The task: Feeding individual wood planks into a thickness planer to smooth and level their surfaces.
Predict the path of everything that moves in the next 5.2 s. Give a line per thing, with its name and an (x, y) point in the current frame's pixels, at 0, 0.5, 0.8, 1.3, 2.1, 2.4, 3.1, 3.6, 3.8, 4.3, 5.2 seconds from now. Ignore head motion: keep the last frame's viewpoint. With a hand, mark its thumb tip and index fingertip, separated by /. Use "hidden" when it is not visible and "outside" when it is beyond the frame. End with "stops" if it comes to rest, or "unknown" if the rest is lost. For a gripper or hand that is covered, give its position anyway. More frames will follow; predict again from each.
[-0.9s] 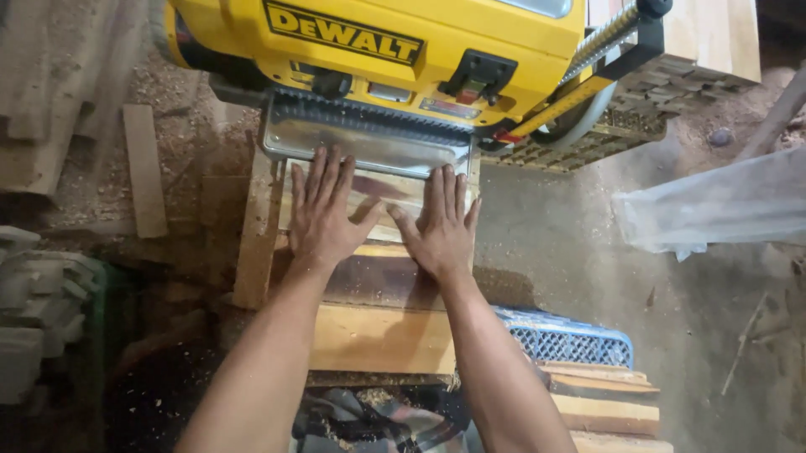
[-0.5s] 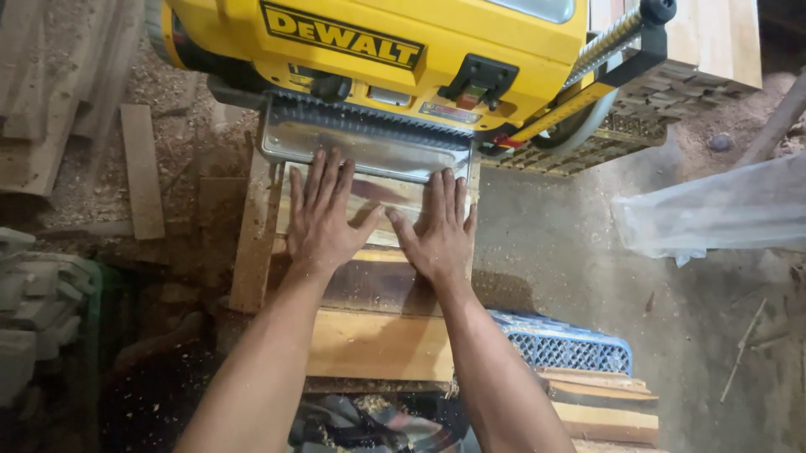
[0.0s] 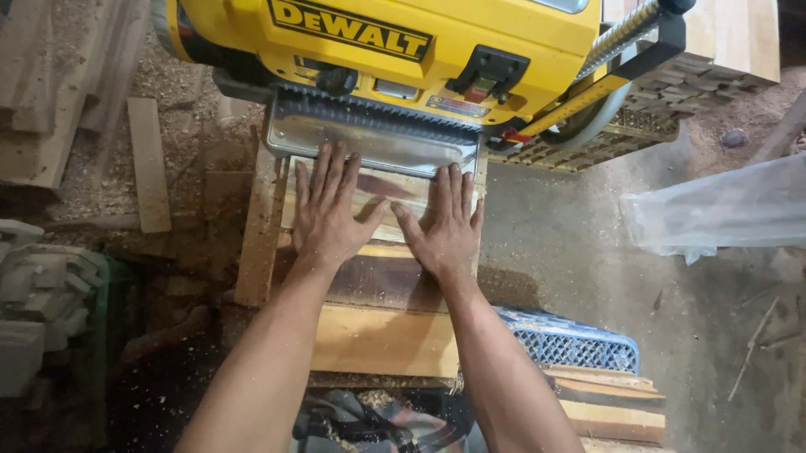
light and reddish-brown wood plank: (611, 420) (611, 420) (611, 420) (611, 420) (611, 420) (611, 420) (646, 442) outside outside outside (663, 420)
left hand: (391, 204)/(358, 155) (391, 204)/(349, 148) (390, 203)/(355, 152) (391, 203)/(357, 153) (350, 200)/(294, 146) (379, 189)/(334, 156) (570, 419)/(576, 400) (569, 448)/(577, 434) (576, 446)/(582, 440) (596, 441)/(586, 428) (595, 437)/(594, 413)
right hand: (393, 208)/(442, 168) (392, 208)/(440, 168) (391, 210)/(437, 169) (392, 209)/(438, 169) (305, 204)/(295, 170) (489, 209)/(521, 205) (575, 447)/(597, 443) outside outside outside outside/(608, 440)

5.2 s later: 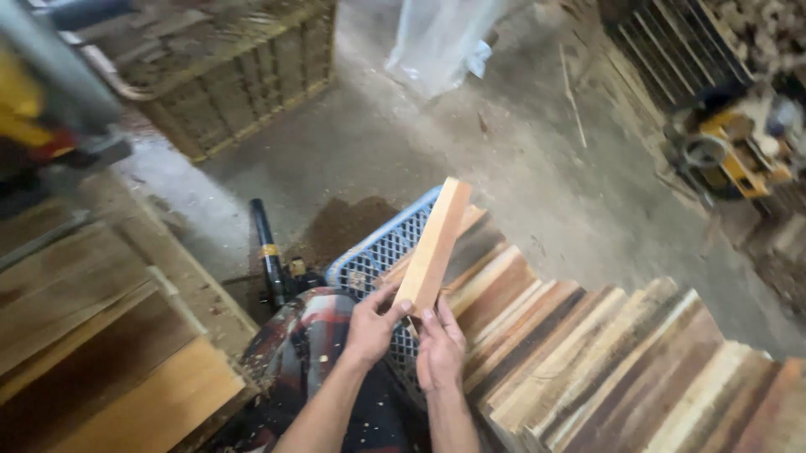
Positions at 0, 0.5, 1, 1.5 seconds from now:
light and reddish-brown wood plank: (433, 247) (60, 309) outside outside
left hand: (409, 304)/(404, 283) (179, 378)/(135, 355) (87, 430)/(26, 415) outside
right hand: (424, 311)/(434, 290) (200, 344)/(204, 313) (99, 411)/(76, 370) (19, 331)/(27, 282)

